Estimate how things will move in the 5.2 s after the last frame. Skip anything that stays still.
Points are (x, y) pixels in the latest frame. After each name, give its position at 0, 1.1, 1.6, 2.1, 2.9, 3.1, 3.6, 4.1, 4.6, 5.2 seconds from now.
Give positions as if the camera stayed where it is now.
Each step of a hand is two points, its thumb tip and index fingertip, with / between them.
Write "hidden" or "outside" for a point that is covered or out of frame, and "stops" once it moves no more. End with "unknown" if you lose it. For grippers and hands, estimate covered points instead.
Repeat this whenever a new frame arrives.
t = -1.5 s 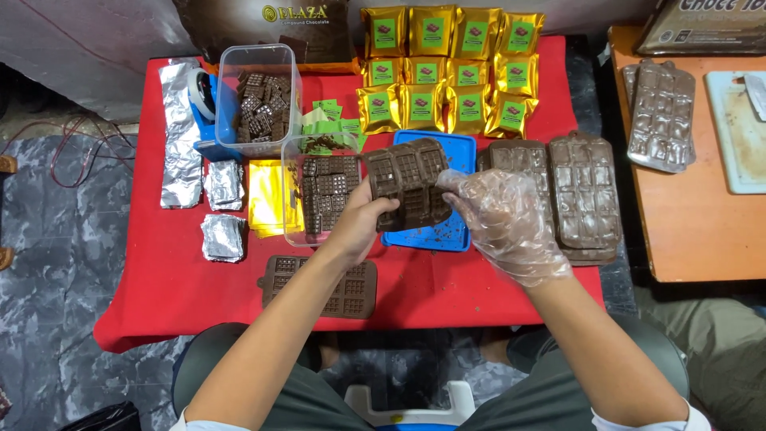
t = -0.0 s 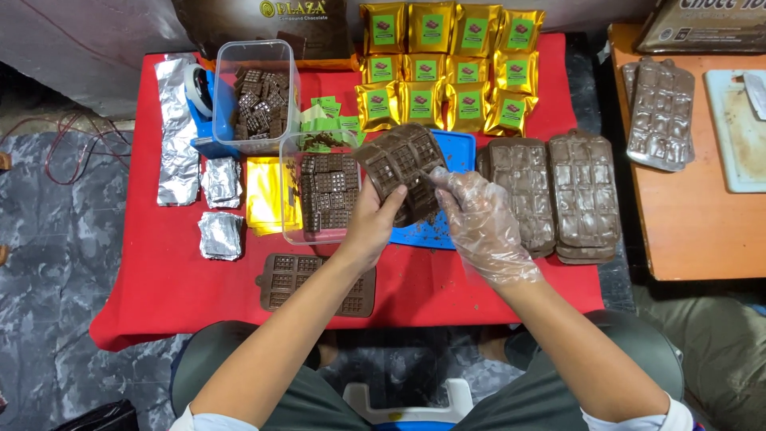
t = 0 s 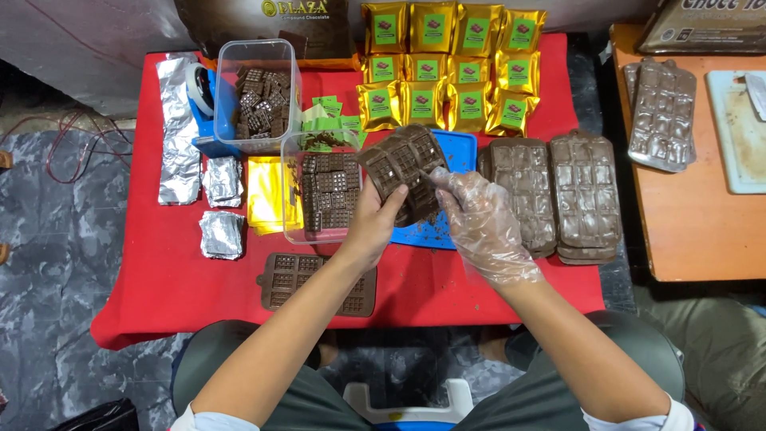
brown silicone chocolate mold: (403, 171) (408, 179) (422, 194) (418, 193) (390, 157) (394, 160) (390, 161) (391, 161) (394, 158) (391, 152)
small black-handled scissors: hidden hidden hidden hidden hidden hidden (433, 191) (433, 192) (426, 195) (418, 200)
left hand: (406, 189)/(396, 159) (407, 193)/(402, 162) (418, 206)/(424, 176) (411, 205)/(415, 176) (400, 190)/(383, 152) (401, 190)/(386, 153) (398, 191)/(386, 156) (399, 191)/(386, 152) (386, 183)/(377, 152) (387, 179)/(377, 149)
right hand: (440, 191)/(435, 179) (434, 201)/(423, 195) (450, 183)/(442, 173) (451, 190)/(446, 184) (451, 186)/(447, 173) (437, 191)/(439, 182) (440, 201)/(441, 198) (443, 198)/(444, 198) (413, 216)/(420, 215) (425, 210)/(430, 209)

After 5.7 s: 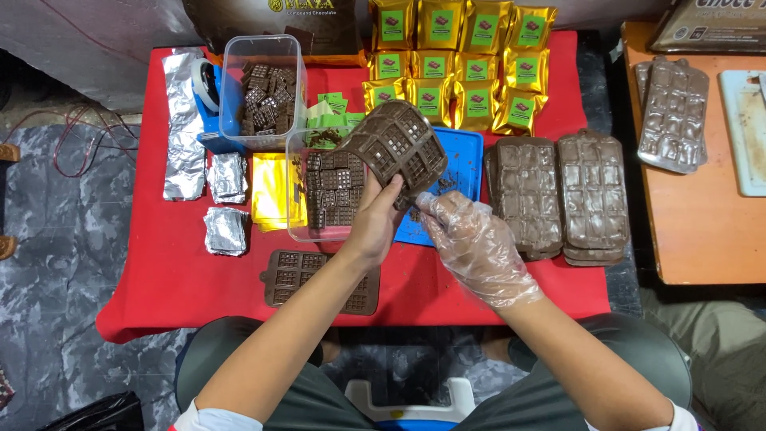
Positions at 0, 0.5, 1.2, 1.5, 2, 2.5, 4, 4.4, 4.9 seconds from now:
brown silicone chocolate mold: (397, 148) (400, 146) (399, 147) (410, 146) (430, 175) (406, 161) (423, 195) (426, 181) (432, 177)
left hand: (396, 179)/(388, 147) (399, 177)/(392, 147) (393, 174)/(383, 144) (406, 163)/(395, 139) (423, 206)/(421, 168) (407, 171)/(404, 157) (409, 179)/(410, 155) (412, 185)/(410, 157) (417, 184)/(427, 169)
right hand: (426, 212)/(427, 211) (429, 211)/(428, 210) (436, 199)/(430, 189) (431, 217)/(426, 209) (468, 176)/(470, 173) (477, 193)/(476, 167) (484, 178)/(478, 140) (444, 180)/(442, 159) (440, 185)/(435, 175)

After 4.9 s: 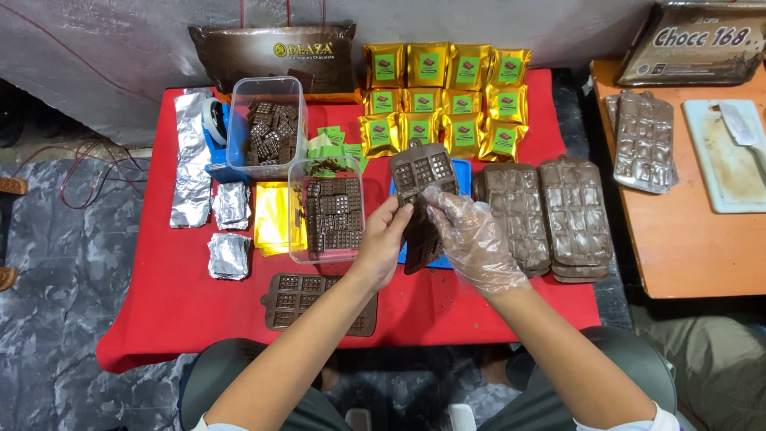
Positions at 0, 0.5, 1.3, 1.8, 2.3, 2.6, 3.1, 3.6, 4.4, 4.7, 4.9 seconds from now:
left hand: (408, 206)/(418, 192) (412, 207)/(421, 190) (416, 212)/(426, 191) (412, 208)/(418, 185) (404, 206)/(406, 180) (412, 213)/(416, 186) (412, 215)/(418, 182) (410, 223)/(415, 186) (412, 221)/(415, 188) (410, 223)/(416, 189) (403, 210)/(409, 186)
right hand: (429, 206)/(423, 197) (432, 203)/(430, 197) (426, 207)/(422, 201) (430, 210)/(428, 207) (436, 201)/(429, 188) (425, 206)/(422, 194) (427, 206)/(423, 197) (419, 215)/(414, 209) (429, 219)/(427, 220) (417, 218)/(418, 211) (445, 199)/(440, 187)

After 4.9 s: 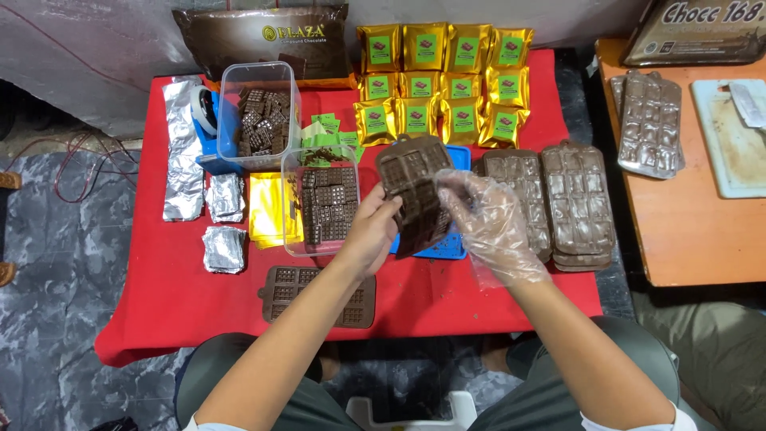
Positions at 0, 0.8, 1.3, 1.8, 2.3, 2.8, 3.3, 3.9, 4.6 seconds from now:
brown silicone chocolate mold: (415, 192) (421, 240) (426, 242) (424, 240) (424, 234) (422, 236) (423, 236) (422, 240) (407, 272)
left hand: (400, 201)/(406, 175) (413, 199)/(416, 181) (418, 203)/(423, 184) (415, 202)/(419, 183) (411, 204)/(418, 183) (412, 205)/(417, 184) (414, 207)/(421, 186) (410, 208)/(417, 187) (410, 225)/(423, 214)
right hand: (443, 189)/(437, 177) (446, 188)/(437, 176) (440, 188)/(434, 184) (433, 193)/(428, 187) (444, 189)/(434, 183) (439, 189)/(431, 186) (445, 190)/(437, 188) (439, 195)/(432, 189) (461, 209)/(444, 205)

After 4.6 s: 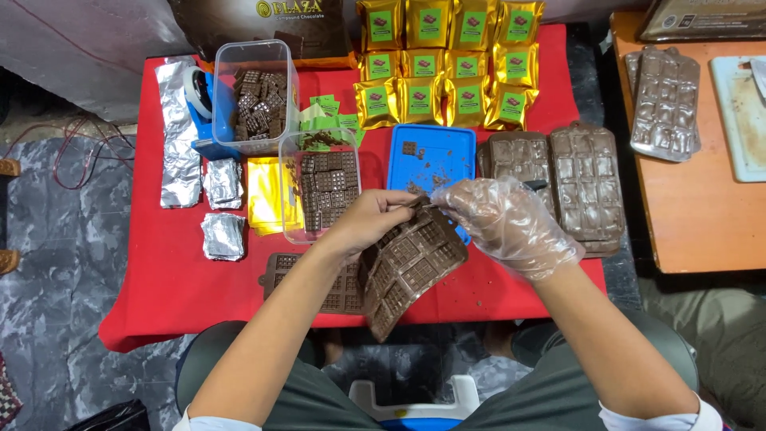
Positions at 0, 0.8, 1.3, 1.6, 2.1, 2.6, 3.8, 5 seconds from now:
brown silicone chocolate mold: (409, 261) (416, 247) (416, 248) (414, 249) (407, 229) (420, 201) (439, 200) (426, 195)
small black-handled scissors: (509, 189) (515, 188) (514, 186) (517, 188) (519, 195) hidden (502, 210) hidden
left hand: (412, 213)/(426, 202) (412, 210)/(424, 199) (412, 207)/(424, 196) (408, 204)/(421, 192) (391, 189)/(401, 177) (400, 185)/(408, 171) (408, 197)/(414, 180) (386, 183)/(399, 173)
right hand: (466, 197)/(448, 192) (456, 195)/(452, 204) (454, 194)/(452, 204) (445, 184)/(442, 182) (444, 185)/(468, 196) (451, 192)/(446, 169) (435, 185)/(428, 181) (448, 176)/(455, 166)

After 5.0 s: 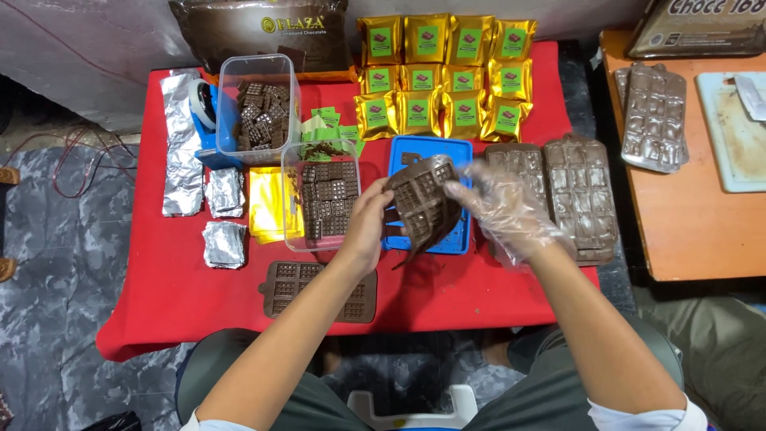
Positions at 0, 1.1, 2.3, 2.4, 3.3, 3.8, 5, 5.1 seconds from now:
brown silicone chocolate mold: (425, 204) (433, 212) (413, 181) (414, 178) (410, 175) (415, 180) (441, 198) (447, 198)
left hand: (386, 192)/(398, 182) (377, 182)/(385, 173) (411, 191)/(412, 173) (409, 192)/(411, 175) (401, 189)/(403, 171) (402, 183)/(403, 165) (366, 182)/(376, 194) (386, 186)/(389, 188)
right hand: (447, 184)/(453, 175) (462, 186)/(463, 190) (438, 191)/(435, 182) (443, 187)/(441, 178) (438, 185)/(437, 181) (460, 178)/(452, 164) (488, 171)/(494, 175) (475, 172)/(482, 171)

